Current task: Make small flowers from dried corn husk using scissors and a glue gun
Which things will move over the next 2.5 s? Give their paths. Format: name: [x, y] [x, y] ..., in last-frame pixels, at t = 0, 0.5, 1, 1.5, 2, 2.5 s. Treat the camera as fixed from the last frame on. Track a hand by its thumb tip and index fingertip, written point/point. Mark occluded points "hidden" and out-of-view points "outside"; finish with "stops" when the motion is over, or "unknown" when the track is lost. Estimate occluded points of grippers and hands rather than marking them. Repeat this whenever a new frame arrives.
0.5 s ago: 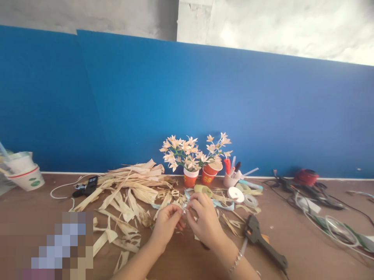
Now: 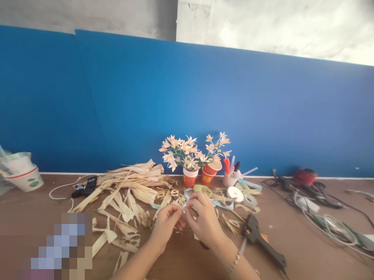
left hand: [184, 209]/[183, 216] [185, 209]/[184, 216] [180, 208]/[180, 209] [177, 205]/[175, 207] [180, 212]/[180, 208] [179, 212]/[182, 210]
right hand: [190, 210]/[188, 210] [191, 211]/[187, 211] [189, 202]/[192, 212] [189, 205]/[191, 211] [189, 207]/[190, 211] [188, 208]/[189, 212]

